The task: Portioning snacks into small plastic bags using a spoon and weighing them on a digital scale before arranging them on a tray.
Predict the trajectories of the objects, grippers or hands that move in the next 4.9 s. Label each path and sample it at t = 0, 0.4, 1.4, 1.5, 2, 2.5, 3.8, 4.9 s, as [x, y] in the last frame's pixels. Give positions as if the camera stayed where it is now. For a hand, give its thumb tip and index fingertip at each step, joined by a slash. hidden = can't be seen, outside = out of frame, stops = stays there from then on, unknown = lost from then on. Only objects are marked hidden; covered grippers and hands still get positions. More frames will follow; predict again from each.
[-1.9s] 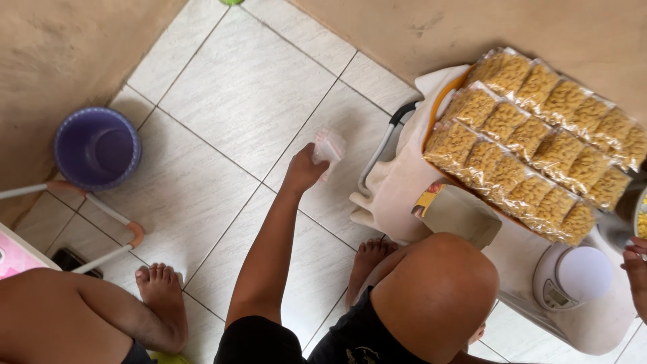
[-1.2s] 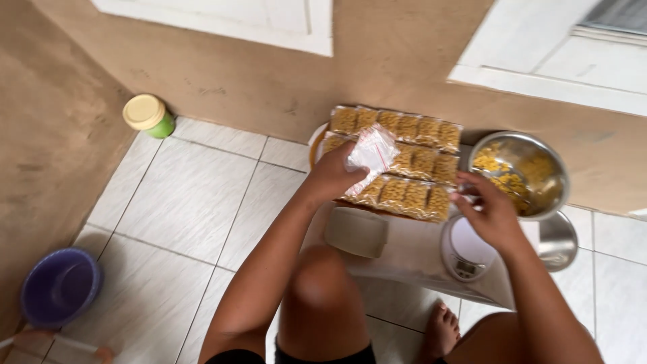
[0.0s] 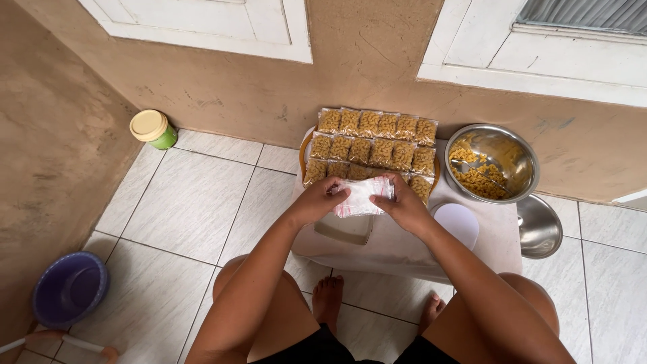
stack of small clear plastic bags: [363, 196] [351, 213] [346, 218] [350, 229] stops
small clear zip bag: hidden hidden hidden [348, 207] [403, 175] [448, 187] [458, 210] [460, 230]
left hand: [345, 191]/[345, 189] [338, 208]/[340, 196] [328, 208]/[333, 198] [332, 205]/[337, 193] [380, 187]/[381, 175] [435, 195]/[427, 172] [453, 210]/[458, 213] [457, 225]/[454, 230]
right hand: [373, 200]/[381, 179] [366, 220]/[366, 199] [365, 229]/[368, 229] [362, 220]/[367, 213] [430, 181]/[425, 177] [453, 206]/[449, 201] [479, 207]/[470, 210] [469, 218]/[465, 219]

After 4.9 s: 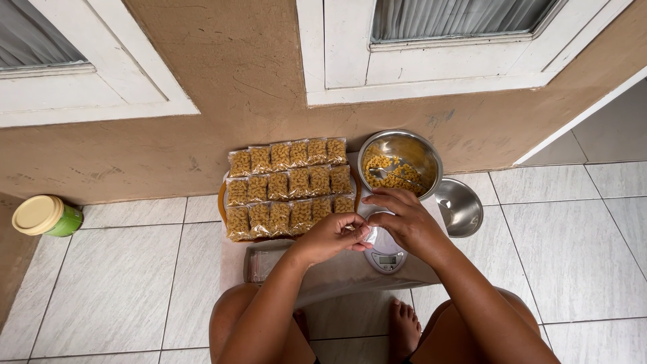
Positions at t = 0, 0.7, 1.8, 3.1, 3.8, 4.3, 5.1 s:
small clear zip bag: [370, 234] [369, 235] [351, 197] [356, 230] [365, 217] [379, 214] [368, 193]
left hand: [366, 230]/[368, 234] [364, 231]/[370, 231] [357, 216]/[358, 217] [369, 247]/[365, 226] [375, 228]/[365, 203] [388, 233]/[390, 199] [375, 207]/[375, 177]
right hand: [374, 221]/[370, 223] [371, 225]/[370, 228] [367, 210]/[367, 213] [375, 236]/[364, 236] [389, 222]/[378, 222] [394, 232]/[382, 222] [389, 195]/[372, 188]

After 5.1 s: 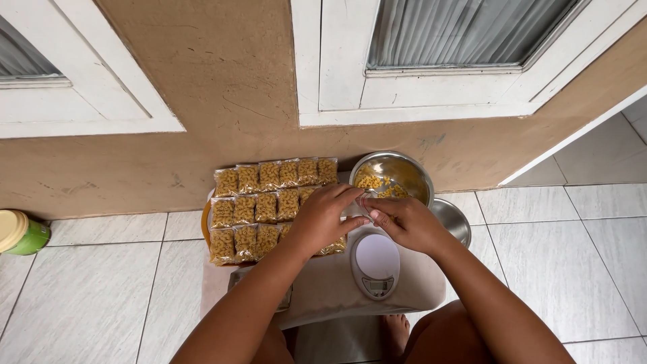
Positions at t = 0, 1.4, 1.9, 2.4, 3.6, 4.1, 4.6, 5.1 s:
small clear zip bag: [356, 207] [339, 192] [339, 198] [342, 198] [339, 198] stops
long metal spoon: hidden [388, 188] [383, 189] [417, 181] [395, 196] stops
left hand: [363, 222]/[363, 192] [346, 209]/[339, 178] [347, 211]/[341, 183] [350, 211]/[345, 185] [347, 212]/[342, 187] stops
right hand: [377, 209]/[360, 203] [415, 198]/[411, 193] [403, 199]/[395, 194] [441, 194]/[429, 187] [414, 196]/[410, 193] stops

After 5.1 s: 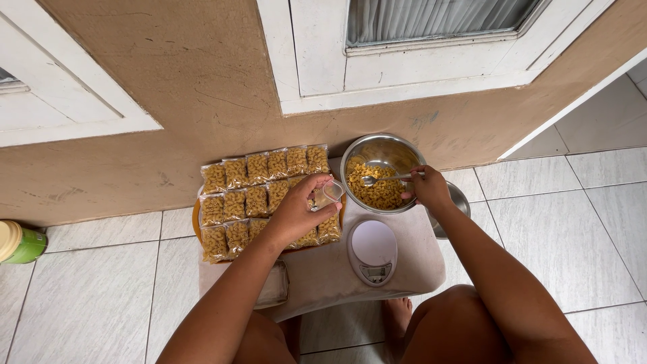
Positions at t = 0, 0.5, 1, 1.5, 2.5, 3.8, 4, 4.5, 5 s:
long metal spoon: [387, 178] [386, 179] [385, 163] [385, 163] [389, 177] [388, 162] [382, 175] stops
right hand: [416, 174]/[411, 174] [416, 173]/[412, 172] [423, 160]/[417, 157] [415, 160]/[411, 159] [413, 174]/[406, 173] [418, 163]/[413, 160] [405, 170]/[400, 170] [411, 174]/[406, 175] [409, 175]/[403, 175]

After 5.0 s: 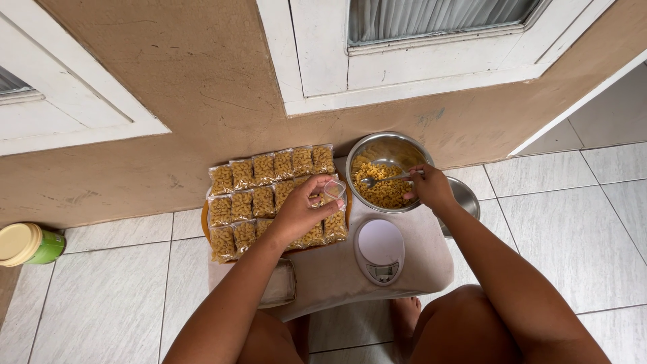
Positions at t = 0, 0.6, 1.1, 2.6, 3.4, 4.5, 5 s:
long metal spoon: [386, 179] [385, 178] [389, 162] [392, 177] [397, 159] [386, 178] [389, 181]
right hand: [415, 174]/[409, 174] [413, 173]/[407, 172] [423, 159]/[419, 158] [414, 173]/[408, 172] [432, 157]/[425, 155] [401, 175]/[398, 175] [414, 174]/[409, 175]

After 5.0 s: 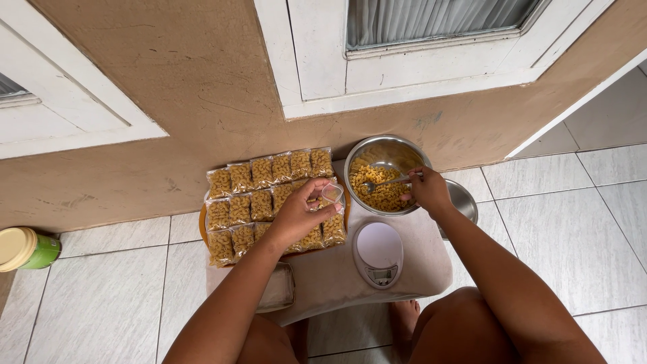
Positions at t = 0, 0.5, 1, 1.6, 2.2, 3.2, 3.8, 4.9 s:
long metal spoon: [388, 182] [391, 178] [379, 166] [390, 170] [386, 179] [390, 167] [376, 158] [382, 179]
right hand: [413, 175]/[408, 176] [419, 171]/[416, 170] [423, 161]/[418, 153] [416, 164]/[411, 165] [410, 173]/[406, 174] [423, 160]/[417, 161] [422, 158]/[414, 152] [411, 173]/[405, 173]

